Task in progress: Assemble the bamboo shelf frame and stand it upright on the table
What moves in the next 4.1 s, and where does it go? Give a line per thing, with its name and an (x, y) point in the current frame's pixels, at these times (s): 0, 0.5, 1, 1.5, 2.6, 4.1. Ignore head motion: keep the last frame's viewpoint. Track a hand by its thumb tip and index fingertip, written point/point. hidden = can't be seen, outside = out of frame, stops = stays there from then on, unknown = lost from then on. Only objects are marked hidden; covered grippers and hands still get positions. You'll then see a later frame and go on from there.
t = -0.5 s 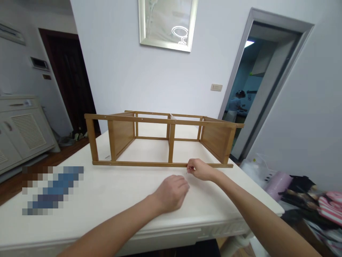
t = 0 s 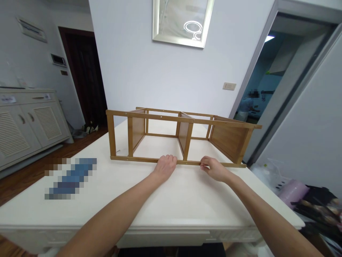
small metal Allen key: (206, 166) (188, 167) stops
left hand: (171, 162)/(172, 163) (178, 164)/(170, 162) (180, 166)/(172, 164) stops
right hand: (202, 166)/(201, 169) (190, 167)/(187, 166) (190, 167)/(187, 165) (192, 167)/(189, 166) (190, 167)/(188, 168) (189, 168)/(188, 168)

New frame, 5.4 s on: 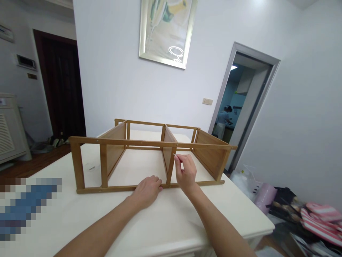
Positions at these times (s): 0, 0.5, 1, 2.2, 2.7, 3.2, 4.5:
small metal Allen key: (176, 156) (182, 151) (179, 149) (177, 149) (178, 148) (179, 147) (146, 145)
left hand: (160, 186)/(159, 189) (162, 185)/(159, 189) (176, 148)/(174, 146) (175, 148)/(173, 150) (176, 147)/(173, 148) (137, 170)/(139, 164) (116, 152)/(107, 141)
right hand: (178, 159)/(175, 157) (184, 154)/(182, 152) (181, 152)/(180, 150) (181, 151)/(182, 151) (180, 149)/(181, 148) (179, 151)/(178, 150) (148, 146)/(145, 144)

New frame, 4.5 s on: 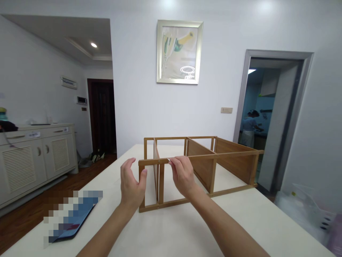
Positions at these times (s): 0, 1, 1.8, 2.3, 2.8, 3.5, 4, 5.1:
bamboo shelf frame: (199, 166) (193, 166) (190, 166) (189, 166) (190, 165) (190, 165) (190, 165) (196, 164)
small metal Allen key: (170, 161) (158, 162) (161, 160) (160, 161) (160, 161) (161, 163) (162, 163) (162, 198)
left hand: (145, 168)/(138, 159) (157, 163)/(158, 159) (156, 163)/(158, 159) (156, 163)/(158, 159) (157, 162)/(158, 159) (157, 161)/(158, 160) (157, 161)/(158, 160) (149, 213)/(150, 206)
right hand: (172, 162)/(169, 160) (163, 164)/(160, 163) (163, 162)/(157, 162) (163, 160)/(157, 158) (163, 159)/(161, 160) (164, 162)/(161, 157) (164, 163)/(164, 166) (166, 203)/(161, 201)

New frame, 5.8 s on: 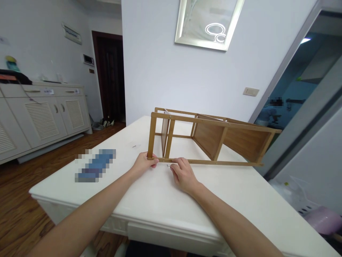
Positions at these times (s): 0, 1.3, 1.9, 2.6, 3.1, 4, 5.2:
bamboo shelf frame: (207, 138) (204, 137) (204, 138) (204, 138) (201, 137) stops
right hand: (173, 169)/(170, 169) (174, 165)/(167, 163) (175, 164)/(167, 162) (173, 163)/(168, 163) (176, 163)/(167, 162) (171, 161)/(165, 162) (176, 165)/(165, 162)

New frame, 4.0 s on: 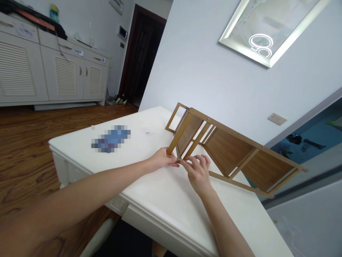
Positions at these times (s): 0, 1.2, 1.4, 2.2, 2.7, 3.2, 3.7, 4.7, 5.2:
right hand: (187, 162)/(180, 161) (189, 168)/(180, 161) (189, 168)/(181, 163) (188, 168)/(181, 164) (186, 166)/(182, 164) (185, 168)/(182, 165) (181, 167)/(180, 166) (178, 164)/(177, 169) (178, 166)/(176, 168)

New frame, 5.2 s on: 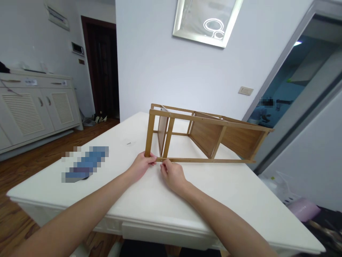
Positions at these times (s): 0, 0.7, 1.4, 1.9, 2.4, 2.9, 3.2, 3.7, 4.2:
bamboo shelf frame: (204, 137) (206, 136) (203, 136) (202, 136) (202, 136) (195, 136) stops
small metal Allen key: (162, 164) (161, 164) (153, 175) (185, 195) (189, 201) stops
left hand: (158, 158)/(153, 157) (159, 157)/(153, 156) (155, 155)/(150, 155) (153, 156)/(148, 154) (150, 155)/(146, 154) (142, 148)/(140, 148) (142, 146)/(139, 145) (138, 146)/(133, 141) (148, 153)/(147, 152)
right hand: (163, 165)/(162, 167) (162, 165)/(162, 167) (157, 178)/(153, 178) (189, 196)/(185, 196) (205, 189)/(201, 187) unknown

